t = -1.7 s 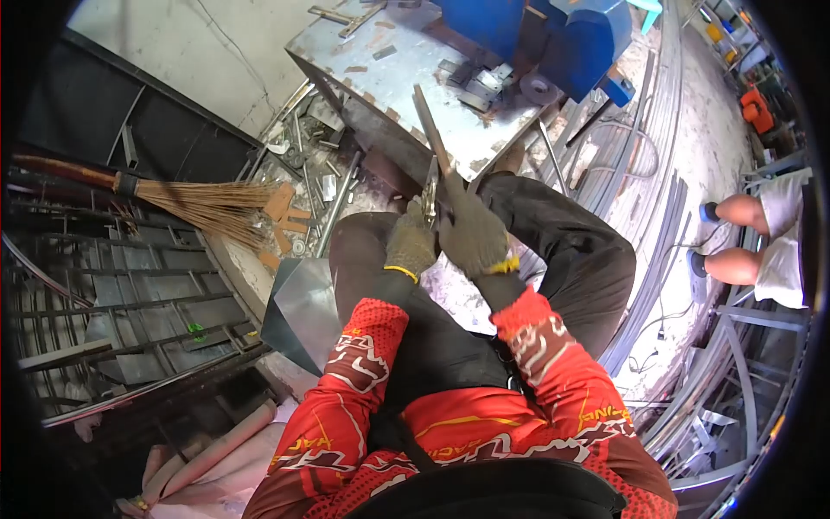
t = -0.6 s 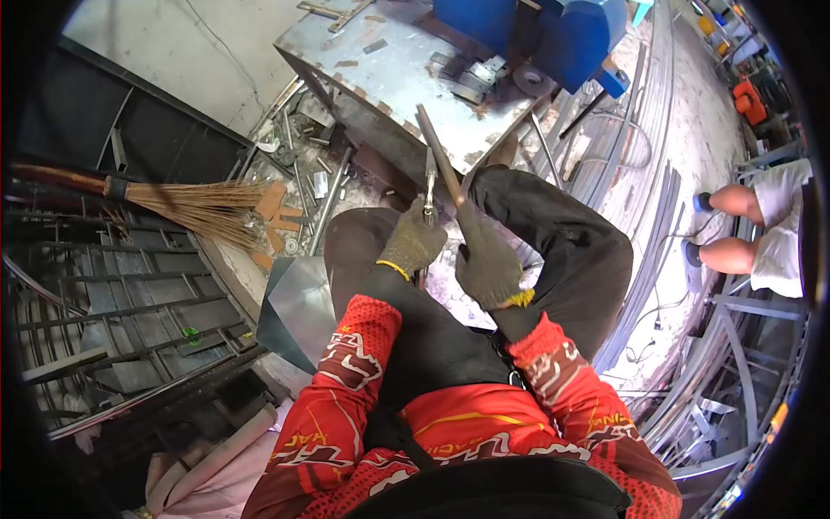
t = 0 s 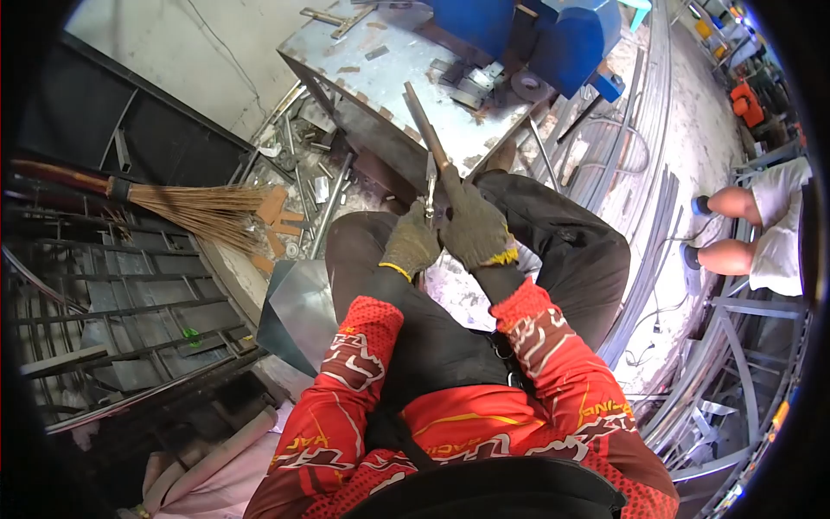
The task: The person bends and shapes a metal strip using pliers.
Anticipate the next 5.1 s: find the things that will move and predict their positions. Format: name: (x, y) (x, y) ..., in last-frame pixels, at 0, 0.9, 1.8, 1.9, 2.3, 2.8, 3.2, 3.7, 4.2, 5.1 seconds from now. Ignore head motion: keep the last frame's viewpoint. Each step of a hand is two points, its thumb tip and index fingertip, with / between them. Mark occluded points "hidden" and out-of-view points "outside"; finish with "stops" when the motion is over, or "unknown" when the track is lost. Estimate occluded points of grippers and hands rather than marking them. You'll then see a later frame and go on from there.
long metal hand file: (429, 135) (440, 152) (438, 167) (435, 145) (435, 151) (437, 145) (450, 157) (502, 127) (499, 132) (507, 142)
locking pliers: (429, 197) (429, 201) (424, 197) (425, 198) (424, 195) (425, 197) (424, 196) (435, 201) (459, 187) (474, 180)
small flat metal strip: (431, 165) (433, 165) (432, 167) (432, 167) (432, 168) (431, 162) (435, 159) (437, 154) (435, 109) (471, 108)
left hand: (441, 226)/(425, 210) (438, 230)/(427, 210) (431, 203)/(417, 187) (428, 206)/(414, 188) (425, 210)/(408, 185) (429, 216)/(413, 187) (427, 216)/(412, 189) (459, 222)/(453, 213) (444, 159)/(465, 163) (468, 195)/(472, 204)
right hand: (450, 213)/(450, 166) (468, 232)/(465, 181) (474, 246)/(464, 205) (477, 244)/(466, 200) (478, 237)/(466, 189) (468, 222)/(463, 178) (473, 240)/(471, 196) (477, 217)/(483, 196) (467, 235)/(478, 222) (465, 224)/(477, 220)

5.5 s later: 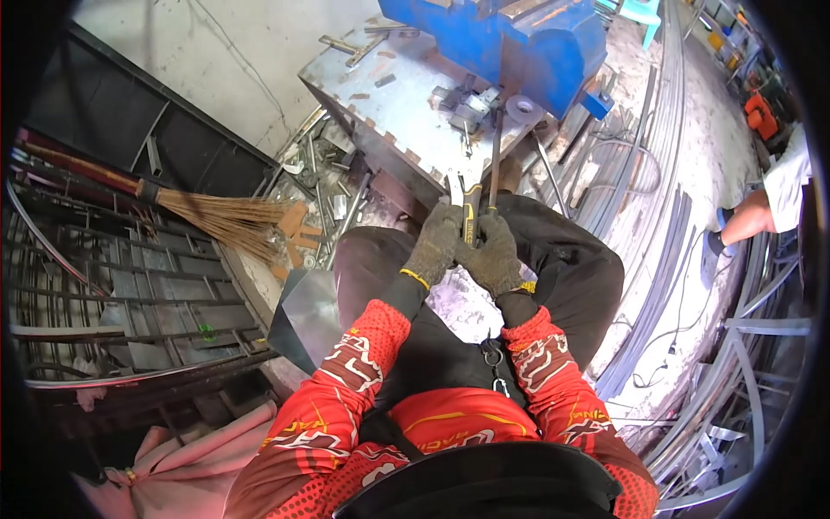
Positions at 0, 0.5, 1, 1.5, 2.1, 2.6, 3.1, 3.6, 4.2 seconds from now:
long metal hand file: (495, 162) (503, 153) (512, 150) (522, 140) (520, 144) (523, 144) (525, 142) (472, 151) (448, 152)
locking pliers: (466, 195) (464, 183) (490, 182) (499, 178) (494, 176) (493, 173) (490, 176) (477, 205) (500, 234)
small flat metal strip: (467, 134) (445, 145) (441, 142) (436, 136) (400, 78) stops
small flat metal strip: hidden hidden hidden hidden hidden hidden (459, 121) (468, 156) (513, 185)
left hand: (456, 209)/(463, 213) (439, 221)/(442, 218) (437, 141)/(437, 127) (431, 137)/(422, 142) (419, 107)/(416, 103) (466, 131)/(463, 112) (466, 128)/(463, 132) (469, 163)/(474, 152) (509, 204)/(510, 194)
right hand: (453, 242)/(471, 230) (475, 230)/(490, 214) (491, 232)/(501, 216) (497, 232)/(505, 214) (493, 231)/(501, 213) (495, 230)/(503, 209) (491, 230)/(501, 213) (447, 263)/(463, 217) (454, 283)/(466, 256)

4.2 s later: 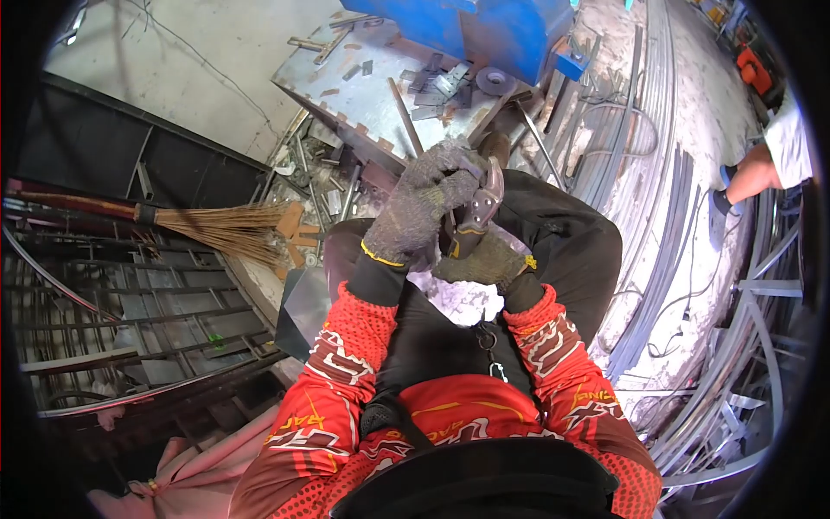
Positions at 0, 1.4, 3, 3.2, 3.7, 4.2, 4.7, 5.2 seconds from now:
long metal hand file: (412, 136) (446, 133) (426, 139) (452, 141) (442, 168) (409, 151) (395, 137) (405, 132)
locking pliers: (477, 214) (441, 199) (439, 195) (406, 183) (403, 193) stops
small flat metal strip: (475, 161) (419, 141) (458, 138) (430, 131) (413, 147) (413, 158) stops
left hand: (473, 182)/(475, 171) (416, 145)/(421, 146) (448, 231)/(446, 200) (408, 219)/(388, 185) (405, 226)/(391, 209) (413, 237)/(406, 214) (414, 232)/(412, 203) (414, 233)/(406, 209)
right hand: (433, 269)/(445, 240) (446, 245)/(449, 193) (410, 225)/(429, 189) (456, 219)/(468, 177) (466, 246)/(472, 216) (430, 211)/(432, 176) (418, 200)/(421, 165) (422, 189)/(430, 159)

